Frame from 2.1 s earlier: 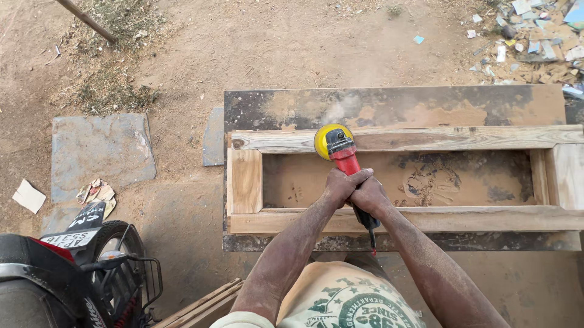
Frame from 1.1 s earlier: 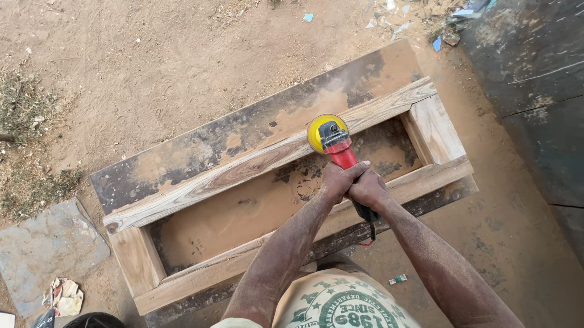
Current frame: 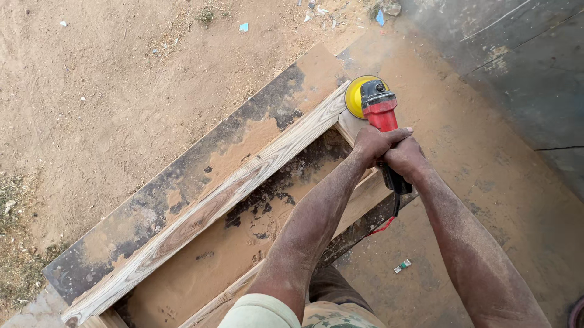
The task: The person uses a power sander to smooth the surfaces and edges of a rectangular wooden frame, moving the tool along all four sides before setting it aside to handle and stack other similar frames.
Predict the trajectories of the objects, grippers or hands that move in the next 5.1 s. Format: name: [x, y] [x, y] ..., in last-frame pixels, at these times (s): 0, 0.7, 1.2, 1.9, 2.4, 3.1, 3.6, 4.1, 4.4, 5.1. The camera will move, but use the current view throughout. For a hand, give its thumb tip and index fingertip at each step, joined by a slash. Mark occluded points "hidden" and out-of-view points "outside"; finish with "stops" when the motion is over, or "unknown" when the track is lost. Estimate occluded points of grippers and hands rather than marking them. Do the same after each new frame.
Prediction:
red power sander with yellow disc: [381, 115] [356, 122] [346, 130] [318, 155] [290, 175] [247, 198] [222, 213] [200, 227] [182, 238] [173, 272]
left hand: [409, 131]/[391, 140] [384, 134]/[369, 143] [374, 140]/[362, 149] [344, 164]/[334, 168] [316, 181]/[309, 184] [270, 201]/[269, 207] [243, 215]/[244, 218] [219, 224]/[223, 228] [201, 232]/[206, 236] [185, 259]/[193, 264]
right hand: [376, 155]/[381, 152] [353, 167]/[358, 154] [344, 173]/[349, 161] [325, 198]/[332, 184] [300, 218]/[308, 200] [262, 237]/[267, 219] [238, 252]/[244, 232] [217, 263]/[224, 246] [205, 271]/[211, 253] [200, 294]/[203, 277]

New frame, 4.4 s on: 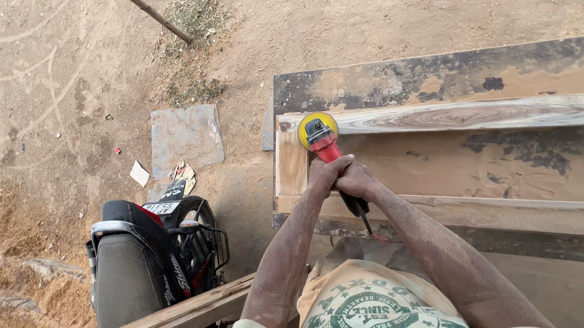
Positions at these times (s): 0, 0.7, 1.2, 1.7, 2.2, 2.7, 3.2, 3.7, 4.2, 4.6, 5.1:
red power sander with yellow disc: [326, 149] [293, 168] [284, 191] [290, 194] [302, 132] [289, 208] [297, 199] [290, 187] [288, 139] [285, 187] [297, 186]
left hand: [349, 157]/[342, 163] [313, 167]/[310, 175] [303, 187]/[303, 194] [308, 190]/[306, 196] [324, 129]/[323, 144] [308, 201]/[307, 206] [315, 194]/[315, 204] [306, 183]/[303, 189] [309, 137]/[307, 147] [298, 181]/[302, 189] [308, 180]/[311, 186]
right hand: [328, 189]/[335, 179] [307, 203]/[310, 192] [304, 222]/[306, 210] [311, 219]/[320, 207] [321, 164]/[324, 156] [310, 232]/[307, 217] [318, 227]/[321, 215] [311, 211]/[320, 199] [307, 168]/[312, 160] [307, 209]/[313, 194] [322, 208]/[328, 191]

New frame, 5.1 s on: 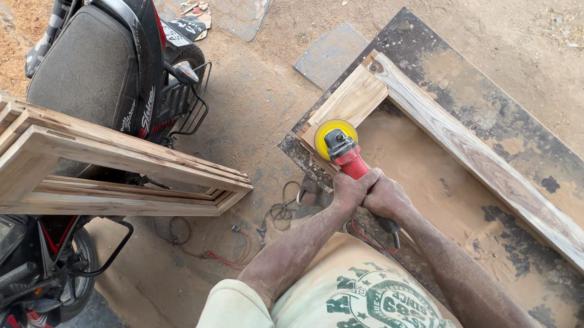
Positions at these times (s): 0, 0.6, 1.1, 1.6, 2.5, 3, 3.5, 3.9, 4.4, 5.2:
red power sander with yellow disc: [352, 164] [368, 179] [356, 181] [349, 162] [370, 182] [386, 203] [382, 209] [360, 139] [377, 133] [319, 172]
left hand: [378, 172]/[366, 175] [395, 191]/[380, 188] [383, 193]/[361, 185] [375, 170]/[364, 175] [399, 194]/[384, 195] [414, 219]/[399, 216] [405, 231]/[389, 221] [383, 155]/[365, 157] [395, 151]/[376, 158] [340, 188]/[329, 187]
right hand: [357, 199]/[369, 188] [374, 213]/[382, 201] [361, 215]/[369, 205] [354, 197]/[366, 187] [375, 217]/[385, 207] [386, 238]/[396, 229] [376, 244]/[390, 226] [353, 176]/[367, 169] [364, 170]/[371, 167] [311, 207]/[327, 198]

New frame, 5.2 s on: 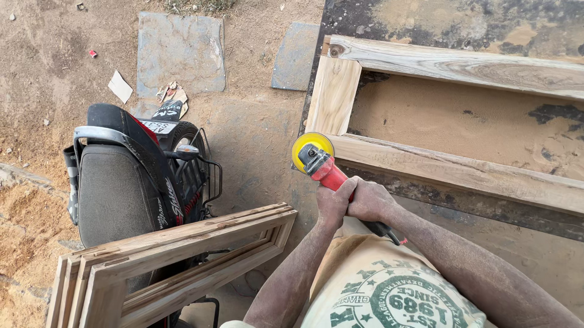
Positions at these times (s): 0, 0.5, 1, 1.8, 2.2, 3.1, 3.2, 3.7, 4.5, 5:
red power sander with yellow disc: [329, 175] [351, 100] [367, 141] [352, 182] [368, 91] [488, 125] [497, 131] [555, 147] outside outside
left hand: [355, 180]/[346, 184] [376, 109]/[365, 121] [392, 152]/[381, 159] [378, 191]/[370, 195] [390, 106]/[380, 110] [511, 148]/[490, 146] [520, 153]/[500, 149] [573, 172]/[547, 168] outside outside
right hand: [341, 210]/[352, 192] [355, 139]/[367, 123] [374, 184]/[378, 171] [362, 215]/[374, 196] [370, 135]/[376, 116] [472, 168]/[483, 157] [482, 172]/[493, 158] [544, 189]/[548, 173] outside outside

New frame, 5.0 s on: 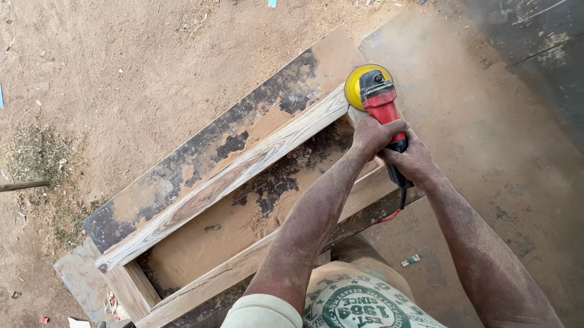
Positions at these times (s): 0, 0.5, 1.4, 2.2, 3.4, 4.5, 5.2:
red power sander with yellow disc: [382, 109] [366, 125] [225, 207] [171, 234] [227, 270] [316, 227] [390, 196]
left hand: [404, 125]/[390, 125] [389, 142]/[377, 140] [241, 212]/[239, 211] [185, 233]/[182, 230] [242, 271]/[245, 271] [337, 241]/[330, 235] [411, 216]/[398, 208]
right hand: [377, 152]/[391, 133] [364, 169]/[375, 150] [235, 245]/[248, 216] [184, 269]/[195, 242] [248, 303]/[253, 268] [327, 267]/[335, 243] [388, 236]/[394, 223]

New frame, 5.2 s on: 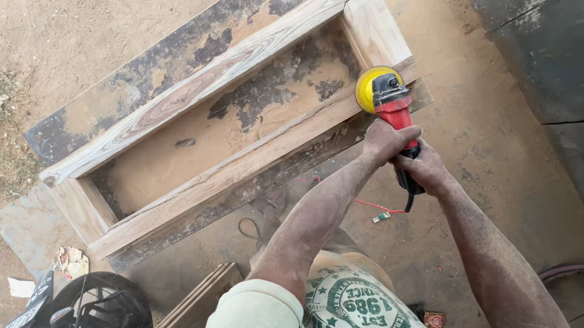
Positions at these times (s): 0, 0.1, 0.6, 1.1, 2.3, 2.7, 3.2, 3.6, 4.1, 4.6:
red power sander with yellow disc: [394, 115] [407, 109] [444, 97] [402, 105] [262, 180] [225, 194] [192, 204] [167, 218] [217, 193] [234, 190]
left hand: [416, 132]/[401, 132] [429, 125]/[410, 125] [464, 117]/[439, 122] [428, 121]/[408, 128] [282, 189]/[278, 190] [245, 199]/[243, 201] [210, 205]/[211, 206] [181, 216]/[183, 218] [230, 200]/[233, 201] [252, 195]/[253, 193]
right hand: [389, 157]/[397, 148] [400, 152]/[408, 144] [429, 141]/[435, 134] [395, 153]/[397, 147] [271, 221]/[276, 204] [236, 232]/[243, 215] [206, 240]/[217, 225] [187, 250]/[199, 228] [242, 220]/[254, 200] [251, 224]/[259, 206]

